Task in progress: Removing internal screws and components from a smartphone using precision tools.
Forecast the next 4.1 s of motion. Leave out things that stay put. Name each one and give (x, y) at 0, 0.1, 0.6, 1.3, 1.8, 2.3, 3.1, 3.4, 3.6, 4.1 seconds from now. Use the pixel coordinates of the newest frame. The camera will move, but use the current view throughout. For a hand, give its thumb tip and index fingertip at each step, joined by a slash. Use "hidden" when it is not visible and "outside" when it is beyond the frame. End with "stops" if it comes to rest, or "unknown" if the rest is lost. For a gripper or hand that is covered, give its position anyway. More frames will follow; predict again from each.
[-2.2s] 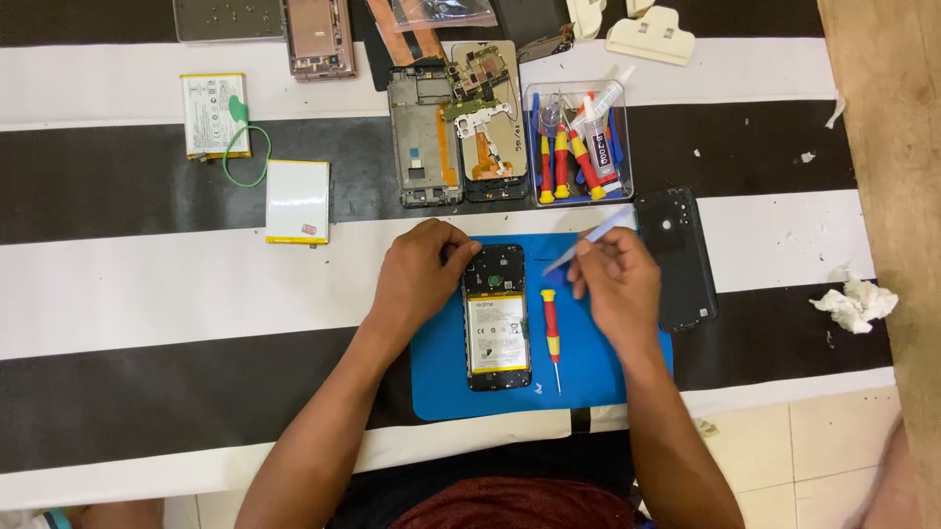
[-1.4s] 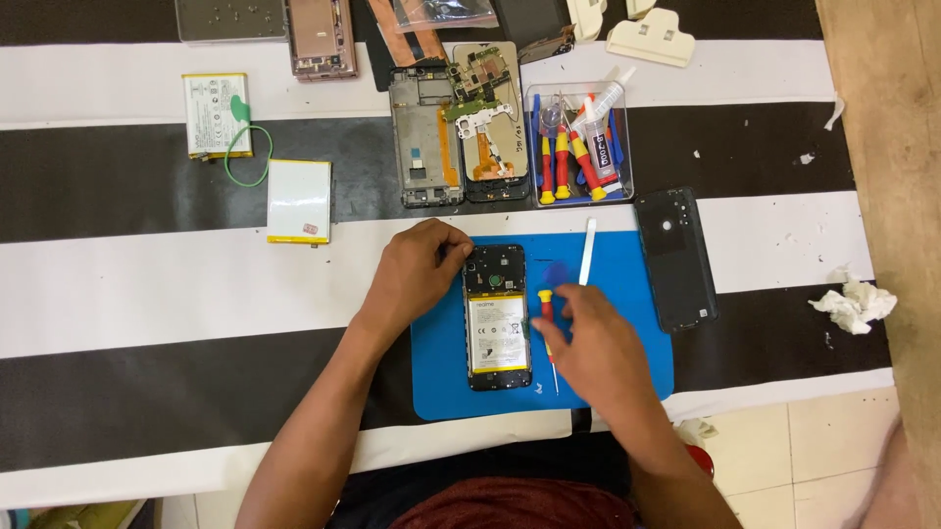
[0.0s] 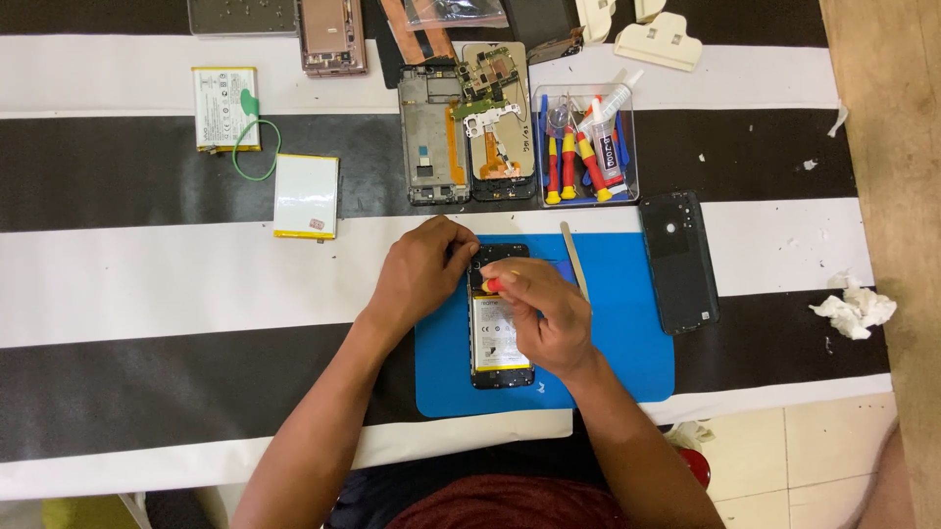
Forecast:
red and yellow precision screwdriver: (496, 285) (497, 285) (498, 288) (501, 281) (580, 282) (587, 291) (593, 330) (587, 328) (584, 329) (596, 338)
black plastic motherboard cover: (497, 262) (497, 262) (497, 262) (497, 262) (497, 262) (505, 267) (512, 274) (519, 288) (512, 291) (517, 297)
left hand: (470, 244)/(471, 243) (470, 244)/(471, 243) (470, 244)/(472, 243) (475, 242)/(471, 249) (483, 242)/(475, 252) (484, 241)/(474, 253) (488, 250)/(479, 264) (495, 261)/(488, 273) (489, 263)/(480, 276) (496, 270)/(487, 284)
right hand: (503, 288)/(503, 268) (496, 296)/(501, 275) (500, 293)/(506, 283) (515, 284)/(511, 277) (595, 285)/(607, 271) (597, 297)/(610, 278) (599, 321)/(601, 285) (584, 309)/(587, 274) (583, 310)/(585, 278) (549, 297)/(554, 270)

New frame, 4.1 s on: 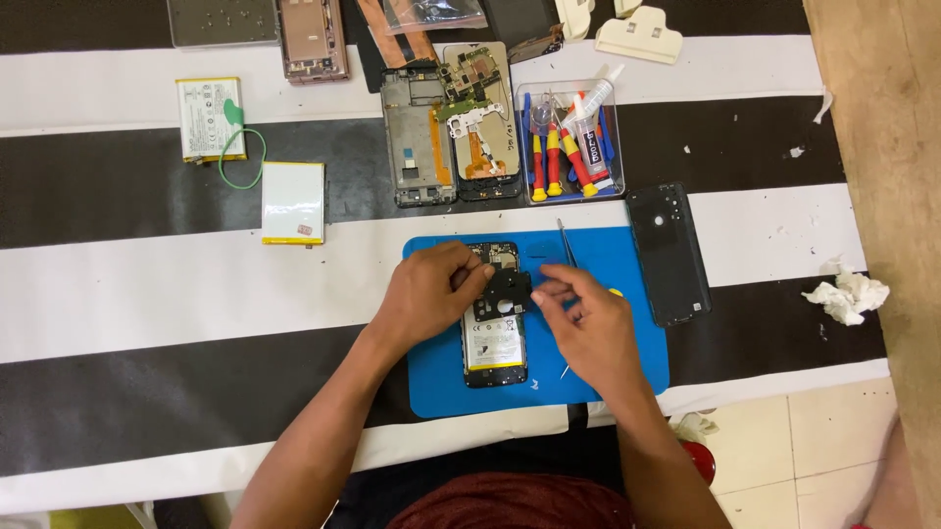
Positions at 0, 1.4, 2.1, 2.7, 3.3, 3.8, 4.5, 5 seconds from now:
red and yellow precision screwdriver: (584, 341) (584, 341) (584, 341) (584, 341) (584, 341) (584, 341) (584, 341) (608, 266)
black plastic motherboard cover: (503, 294) (551, 262) (550, 247) (552, 254) (555, 253) (547, 251) (518, 240) (526, 252)
left hand: (484, 268)/(476, 282) (470, 243)/(476, 232) (475, 248)/(477, 243) (474, 248)/(477, 243) (478, 247)/(476, 244) (481, 247)/(480, 242) (483, 242)/(476, 251) (492, 247)/(484, 260)
right hand: (538, 293)/(542, 267) (584, 277)/(576, 273) (582, 262)/(582, 254) (589, 266)/(583, 257) (591, 270)/(580, 257) (586, 264)/(576, 252) (574, 301)/(620, 290) (611, 264)/(676, 226)

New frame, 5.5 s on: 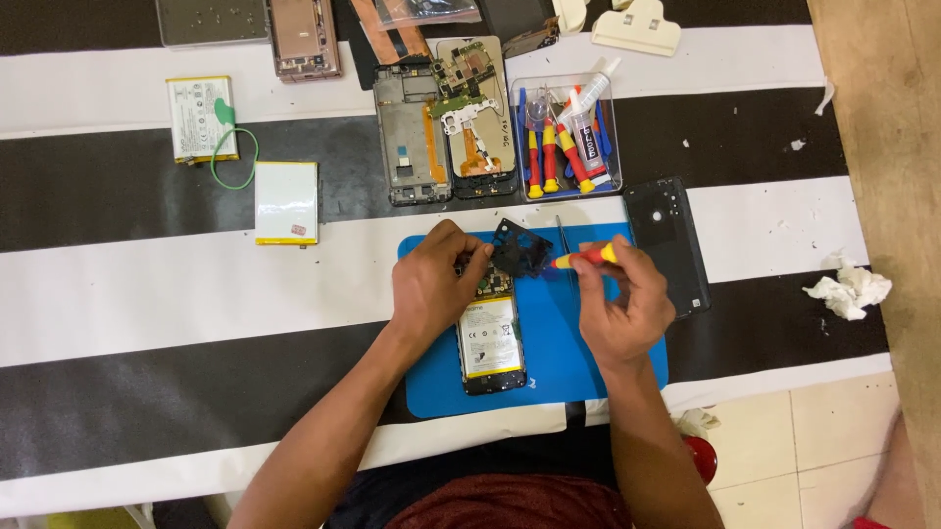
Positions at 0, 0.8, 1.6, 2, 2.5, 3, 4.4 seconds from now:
metal tweezers: (563, 242) (563, 242) (606, 234) (579, 235) (578, 231) (597, 234) (588, 230)
red and yellow precision screwdriver: (578, 259) (574, 339) stops
black plastic motherboard cover: (520, 248) (499, 232) stops
left hand: (488, 244)/(480, 258) (453, 224)/(461, 241) stops
right hand: (589, 264)/(629, 241) (569, 315)/(576, 287) (600, 239)/(600, 236) (572, 245)/(575, 241) (574, 239)/(579, 238) (593, 241)/(600, 238) (583, 235)/(590, 234)

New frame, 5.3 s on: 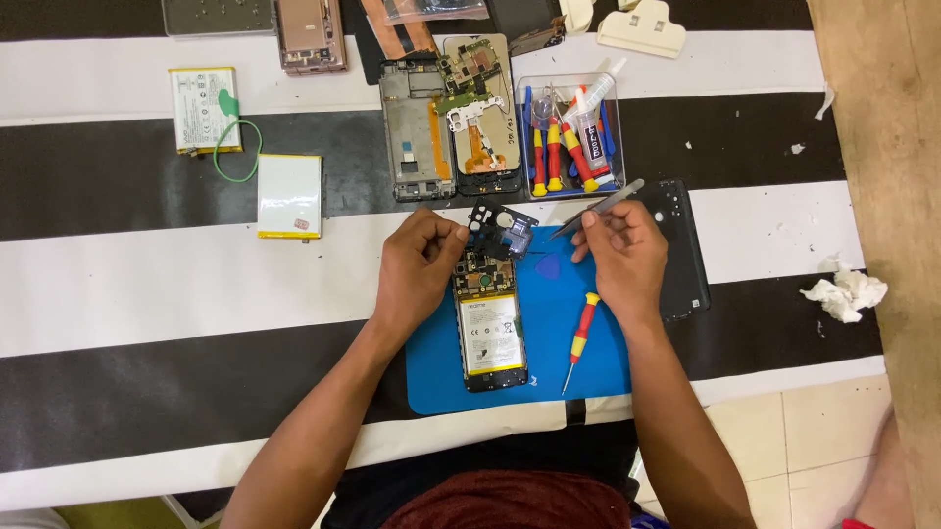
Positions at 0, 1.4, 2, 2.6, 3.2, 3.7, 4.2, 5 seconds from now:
metal tweezers: (597, 209) (598, 216) (596, 216) (594, 215) (615, 209) (601, 214) (581, 219) (589, 228)
black plastic motherboard cover: (501, 231) (501, 231) (501, 231) (500, 230) (442, 193) (437, 192) (450, 211) (423, 289)
left hand: (459, 226)/(462, 243) (460, 227)/(461, 244) (459, 226)/(462, 243) (458, 226)/(462, 243) (403, 200)/(418, 217) (398, 198)/(412, 213) (411, 208)/(416, 223) (391, 268)/(390, 268)
right hand: (591, 214)/(591, 215) (592, 226)/(596, 221) (584, 222)/(592, 219) (586, 222)/(591, 219) (603, 216)/(612, 213) (588, 220)/(597, 216) (571, 228)/(581, 226) (576, 233)/(575, 220)

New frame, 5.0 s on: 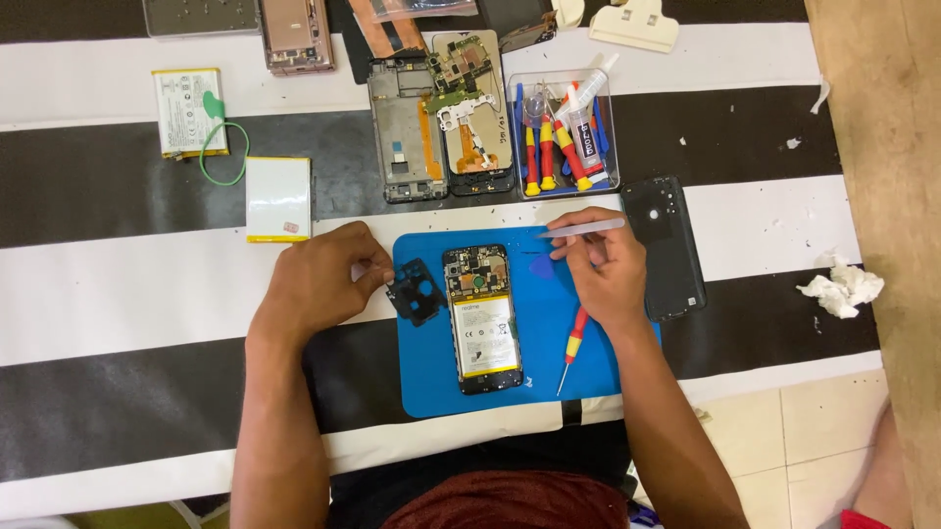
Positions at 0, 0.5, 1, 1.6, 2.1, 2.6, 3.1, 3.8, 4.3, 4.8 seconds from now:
metal tweezers: (584, 228) (596, 233) (585, 210) (589, 211) (587, 206) (568, 234) (567, 230) (573, 229) (575, 234) (578, 227)
left hand: (383, 271)/(382, 271) (415, 236)/(416, 231) (418, 232)/(415, 221) (427, 223)/(420, 227) (424, 222)/(417, 223) (424, 222)/(418, 225) (423, 221)/(421, 220) (432, 222)/(430, 222) (431, 216)/(428, 216) (515, 245)/(512, 236)
right hand: (571, 233)/(569, 221) (587, 239)/(581, 231) (572, 210)/(570, 199) (575, 211)/(587, 205) (574, 205)/(586, 200) (553, 237)/(562, 228) (556, 234)/(567, 225) (559, 237)/(569, 224) (561, 241)/(571, 230) (566, 236)/(578, 225)

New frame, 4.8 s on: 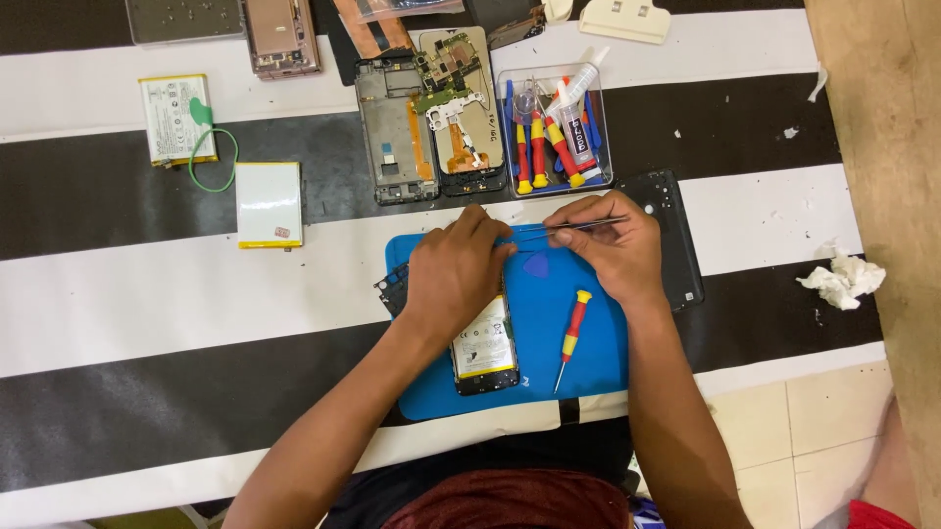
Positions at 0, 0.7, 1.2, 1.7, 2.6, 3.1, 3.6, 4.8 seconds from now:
metal tweezers: (570, 225) (606, 210) (651, 190) (642, 149) (652, 131) (645, 145) (560, 181) (560, 190)
clear plastic tray of tools: (554, 129) (554, 129) (554, 129) (554, 130) (583, 111) stops
left hand: (508, 244)/(504, 235) (466, 224)/(467, 214) (420, 221)/(420, 215) (416, 221)/(420, 214) (422, 218)/(424, 205) (430, 215)/(432, 195) (435, 219)/(440, 202) (426, 216)/(429, 201)
right hand: (558, 234)/(571, 222) (589, 212)/(607, 201) (629, 176)/(635, 167) (622, 142)/(623, 149) (636, 122)/(636, 138) (662, 147)/(608, 153) (562, 183)/(563, 175) (554, 186)/(553, 183)

